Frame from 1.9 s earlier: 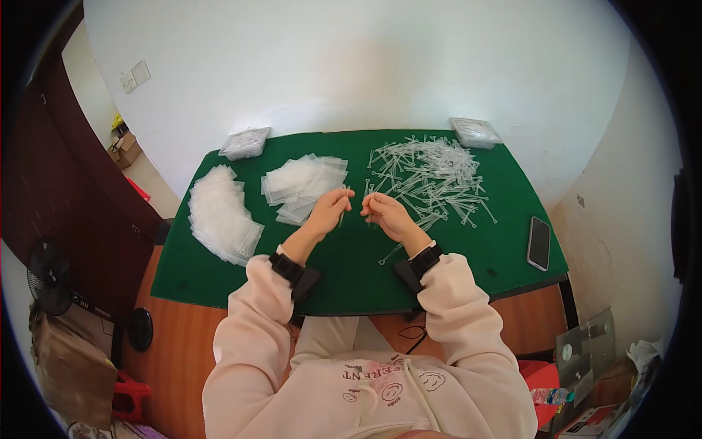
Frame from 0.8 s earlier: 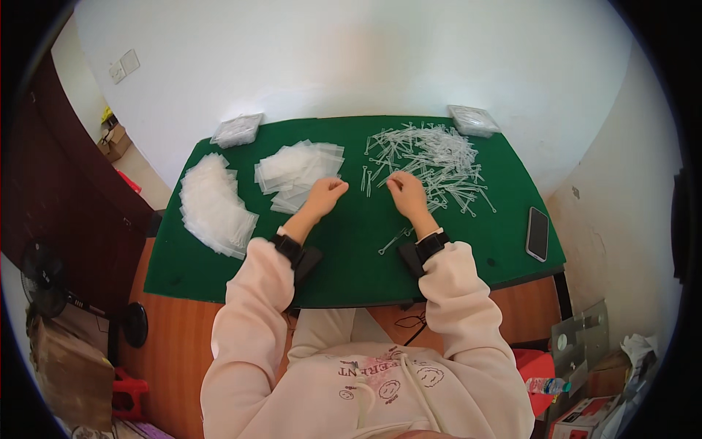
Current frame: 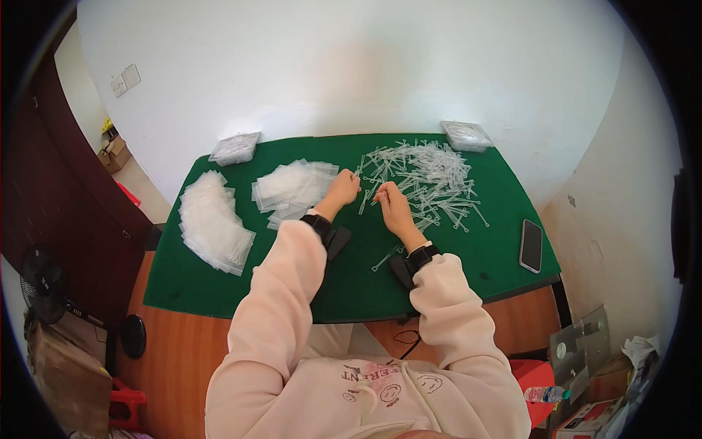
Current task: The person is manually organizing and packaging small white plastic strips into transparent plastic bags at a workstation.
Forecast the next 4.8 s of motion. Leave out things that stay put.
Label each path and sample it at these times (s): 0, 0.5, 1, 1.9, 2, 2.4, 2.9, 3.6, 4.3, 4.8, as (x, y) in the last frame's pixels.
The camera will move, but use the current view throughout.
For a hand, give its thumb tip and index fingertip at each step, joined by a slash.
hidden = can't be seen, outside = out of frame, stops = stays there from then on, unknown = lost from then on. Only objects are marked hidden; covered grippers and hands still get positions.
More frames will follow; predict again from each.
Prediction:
bunch of white plastic strips: (355, 181) (332, 217) (338, 226) (338, 225) (337, 225) (348, 219) (339, 224) (349, 218) (352, 218) (355, 220)
transparent zip bag: (285, 215) (285, 215) (285, 215) (285, 215) (285, 215) (291, 215) (294, 224) (317, 239) (307, 231) (306, 230)
left hand: (353, 184)/(352, 184) (334, 214)/(340, 218) (335, 221)/(338, 221) (335, 219)/(334, 222) (333, 220)/(333, 220) (302, 223)/(296, 215) (297, 225)/(295, 218) (330, 240)/(323, 230) (330, 244)/(324, 240) (329, 240)/(323, 239)
right hand: (381, 195)/(382, 193) (369, 191)/(365, 191) (338, 215)/(335, 211) (327, 235)/(332, 218) (326, 233)/(331, 215) (335, 215)/(336, 215) (329, 221)/(335, 227) (335, 216)/(343, 221) (337, 214)/(345, 221) (334, 218)/(351, 226)

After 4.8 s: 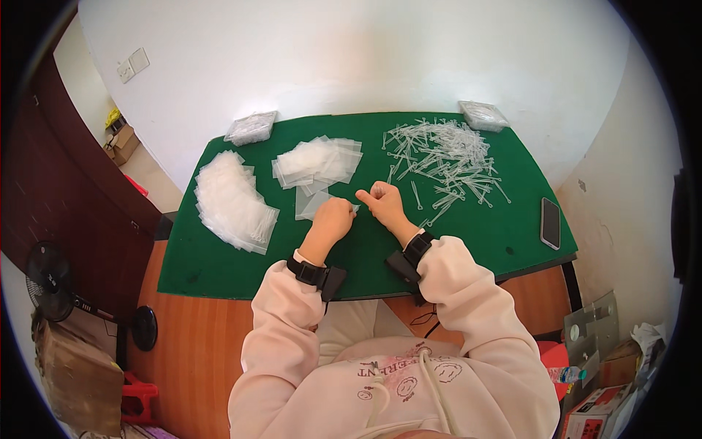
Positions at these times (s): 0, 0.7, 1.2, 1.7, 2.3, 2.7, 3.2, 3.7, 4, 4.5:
bunch of white plastic strips: (378, 195) (384, 191) (371, 193) (380, 192) (384, 188) (388, 187) (396, 189) (388, 192) (385, 195) (375, 203)
transparent zip bag: (329, 207) (338, 186) (344, 177) (350, 178) (352, 183) (362, 193) (364, 201) (368, 202) stops
left hand: (352, 217)/(346, 217) (346, 195)/(343, 193) (350, 197)/(349, 185) (364, 193)/(367, 180) (350, 191)/(354, 171) (368, 205)/(376, 180) (374, 215)/(371, 186) (382, 219)/(372, 186) stops
right hand: (358, 194)/(374, 202) (364, 186)/(376, 196) (353, 201)/(362, 194) (365, 188)/(365, 190) (371, 183)/(375, 182) (374, 182)/(376, 182) (410, 165)/(397, 174) (398, 170)/(390, 180) (391, 173)/(388, 183) (373, 182)/(376, 180)

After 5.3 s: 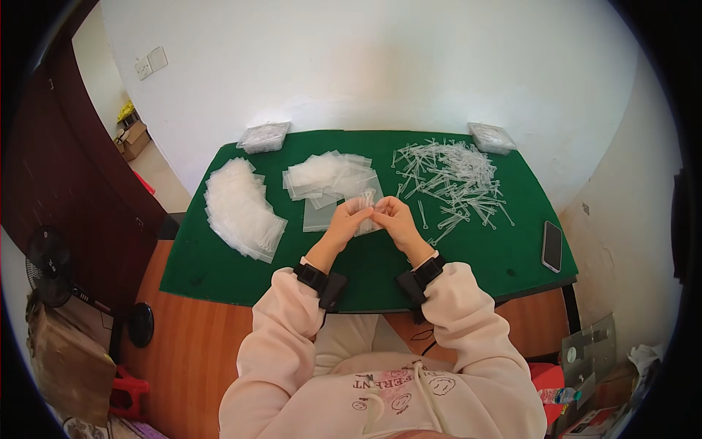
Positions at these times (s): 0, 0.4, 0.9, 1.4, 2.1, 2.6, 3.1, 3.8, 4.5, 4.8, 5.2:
bunch of white plastic strips: (369, 213) (371, 215) (373, 218) (373, 230) (362, 239) (379, 243) (378, 238) (375, 240) (381, 239) (371, 250) (372, 250)
transparent zip bag: (365, 206) (369, 210) (374, 213) (373, 228) (361, 238) (380, 241) (379, 234) (376, 237) (382, 238) (371, 248) (372, 249)
left hand: (370, 208)/(373, 203) (370, 214)/(371, 211) (371, 211)/(370, 217) (369, 210)/(369, 219) (364, 209)/(363, 215) (367, 220)/(366, 224) (362, 217)/(359, 220) (360, 218)/(356, 220) (369, 216)/(369, 213) (369, 224)/(367, 228) (368, 221)/(367, 227)
right hand: (372, 215)/(376, 210) (376, 209)/(379, 206) (378, 207)/(379, 207) (381, 204)/(383, 211) (374, 219)/(377, 224) (378, 214)/(379, 216) (384, 209)/(384, 211) (382, 216)/(387, 216) (380, 207)/(377, 211) (375, 211)/(374, 215) (373, 214)/(374, 220)

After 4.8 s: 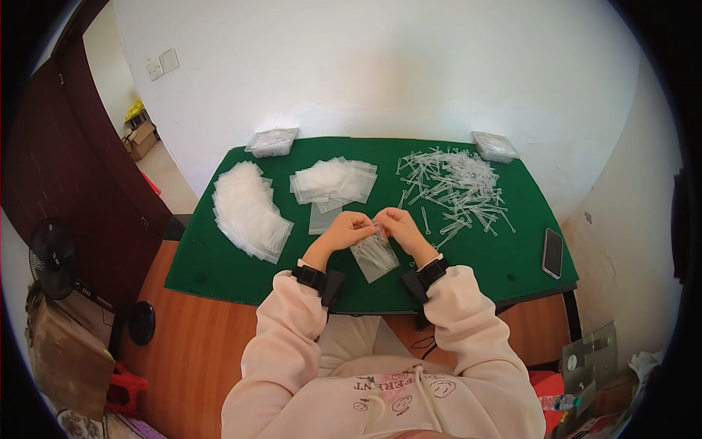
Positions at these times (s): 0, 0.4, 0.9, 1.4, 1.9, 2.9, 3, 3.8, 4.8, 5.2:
bunch of white plastic strips: (374, 254) (375, 254) (376, 248) (376, 243) (371, 252) (384, 256) (384, 256) (372, 257) (375, 247) (385, 238)
transparent zip bag: (374, 252) (375, 253) (376, 245) (375, 240) (370, 249) (384, 253) (384, 252) (370, 255) (375, 244) (385, 235)
left hand: (372, 229)/(371, 232) (372, 226)/(370, 231) (363, 225)/(361, 224) (359, 222)/(356, 222) (370, 229)/(366, 226) (372, 233)/(368, 232) (372, 233)/(368, 232) (369, 233)/(368, 231) (361, 226)/(359, 224) (358, 223)/(357, 225)
right hand: (379, 216)/(377, 220) (376, 219)/(377, 225) (381, 223)/(385, 224) (389, 219)/(392, 219) (381, 224)/(383, 224) (380, 232)/(381, 230) (380, 232)/(381, 230) (376, 230)/(379, 228) (386, 226)/(388, 224) (393, 209)/(393, 216)

